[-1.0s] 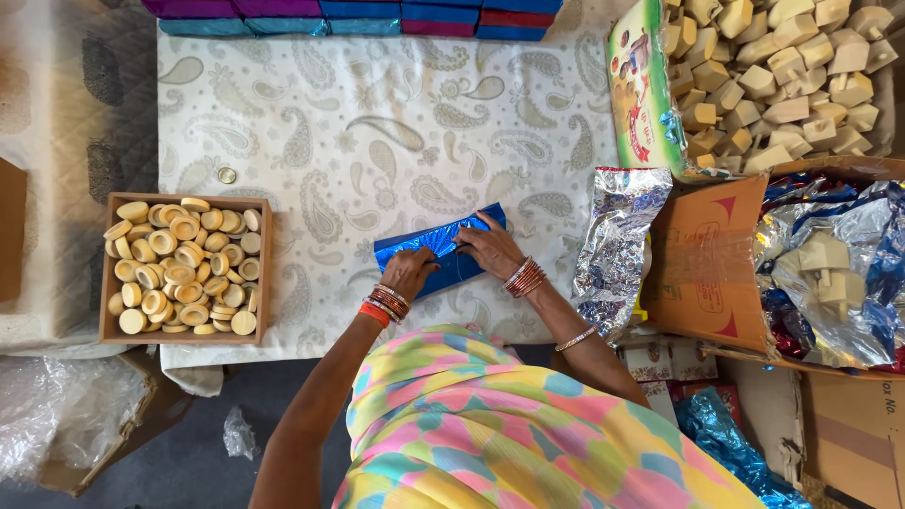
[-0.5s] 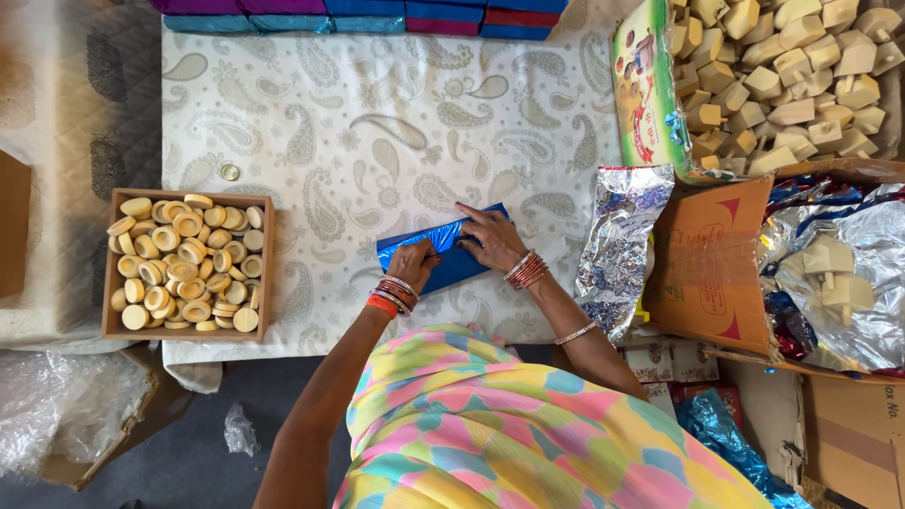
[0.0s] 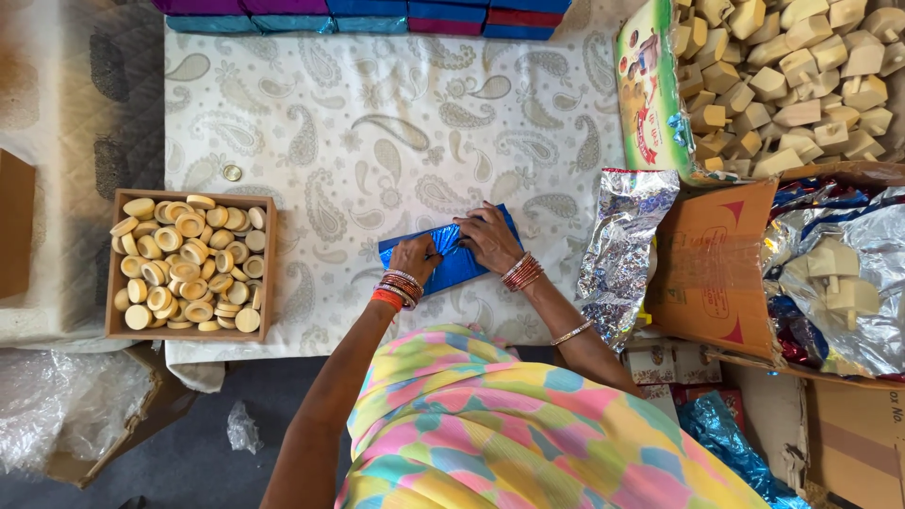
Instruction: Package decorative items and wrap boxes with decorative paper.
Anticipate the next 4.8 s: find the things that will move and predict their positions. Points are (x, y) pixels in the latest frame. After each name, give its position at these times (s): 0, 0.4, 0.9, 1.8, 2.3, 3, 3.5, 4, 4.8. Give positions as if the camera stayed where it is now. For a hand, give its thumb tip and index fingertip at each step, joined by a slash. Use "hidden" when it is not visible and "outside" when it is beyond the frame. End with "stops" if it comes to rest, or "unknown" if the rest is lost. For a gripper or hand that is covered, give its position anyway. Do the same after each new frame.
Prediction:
left hand: (440, 258)/(430, 255) (442, 259)/(427, 247) (420, 257)/(406, 237) (446, 233)/(454, 228) (447, 249)/(456, 247) (442, 275)/(456, 262) (421, 292)/(449, 265) (426, 289)/(443, 267) (434, 282)/(447, 266)
right hand: (462, 244)/(455, 226) (461, 244)/(458, 230) (463, 245)/(463, 238) (468, 247)/(475, 245) (483, 265)/(484, 270) (475, 248)/(477, 251) (466, 242)/(473, 243) (465, 241)/(459, 231) (482, 249)/(472, 246)

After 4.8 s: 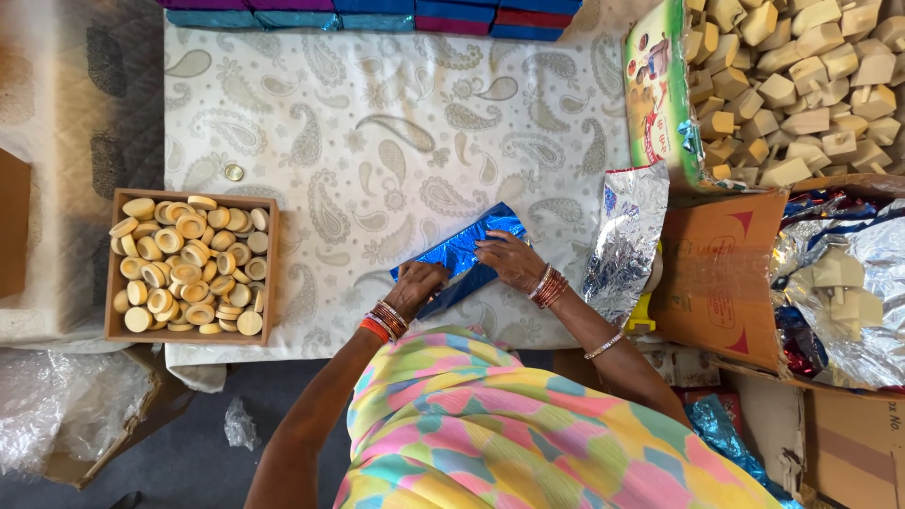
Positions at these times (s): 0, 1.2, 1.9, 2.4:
left hand: (437, 290)/(450, 275) (434, 298)/(431, 286) (433, 300)/(436, 289) (428, 292)/(422, 292)

